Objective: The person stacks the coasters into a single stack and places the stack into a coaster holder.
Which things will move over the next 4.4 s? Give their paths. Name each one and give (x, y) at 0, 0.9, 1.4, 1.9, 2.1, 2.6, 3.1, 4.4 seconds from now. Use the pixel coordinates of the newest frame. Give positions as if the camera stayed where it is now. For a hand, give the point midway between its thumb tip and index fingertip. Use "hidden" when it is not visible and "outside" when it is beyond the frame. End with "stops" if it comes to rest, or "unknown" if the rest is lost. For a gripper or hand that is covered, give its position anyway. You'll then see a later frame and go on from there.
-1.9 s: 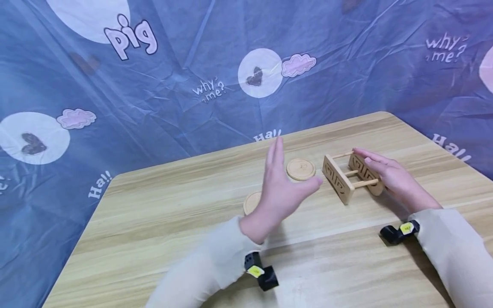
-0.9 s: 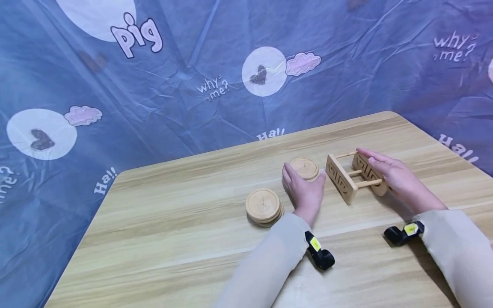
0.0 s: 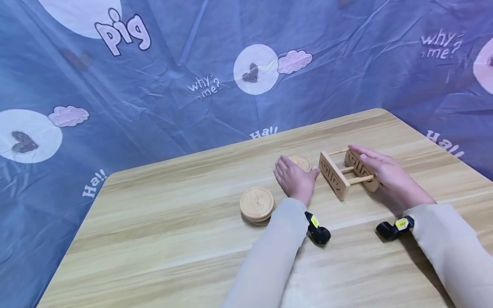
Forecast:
round wooden coaster: (297, 165) (300, 163) (303, 164) (308, 153) (305, 149) (283, 151) (266, 166) (257, 200)
left hand: (306, 161) (306, 161) (311, 161) (318, 150) (314, 145) (292, 147) (275, 162) (264, 199)

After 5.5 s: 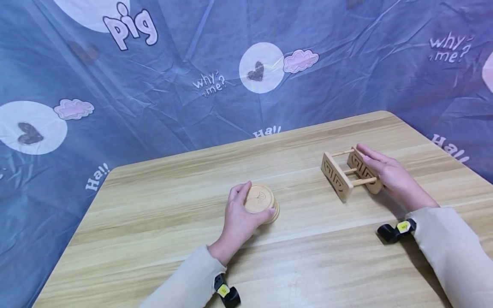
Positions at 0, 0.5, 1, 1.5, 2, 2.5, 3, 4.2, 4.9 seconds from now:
stack of round wooden coasters: (265, 212) (265, 212) (258, 209) (261, 202) (258, 204) (256, 202) (254, 204) (257, 199) (262, 205)
left hand: (266, 196) (263, 194) (257, 202) (260, 204) (267, 206) (266, 207) (263, 208) (262, 203) (268, 204)
right hand: (369, 151) (373, 149) (305, 166) (264, 196) (269, 209) (267, 211) (262, 206) (272, 206) (274, 207)

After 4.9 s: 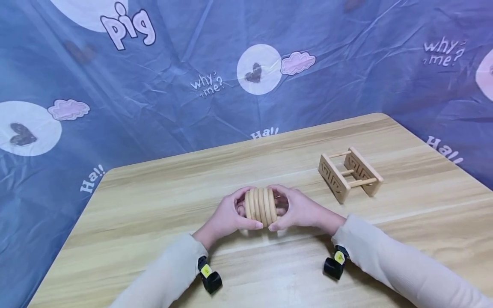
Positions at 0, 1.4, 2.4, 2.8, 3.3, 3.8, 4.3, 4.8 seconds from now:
stack of round wooden coasters: (260, 207) (345, 159) (362, 158) (359, 162) (352, 164) stops
left hand: (266, 206) (347, 159) (366, 158) (364, 162) (357, 166) (356, 167) (356, 169) (356, 172)
right hand: (272, 208) (357, 161) (373, 157) (371, 161) (363, 165) stops

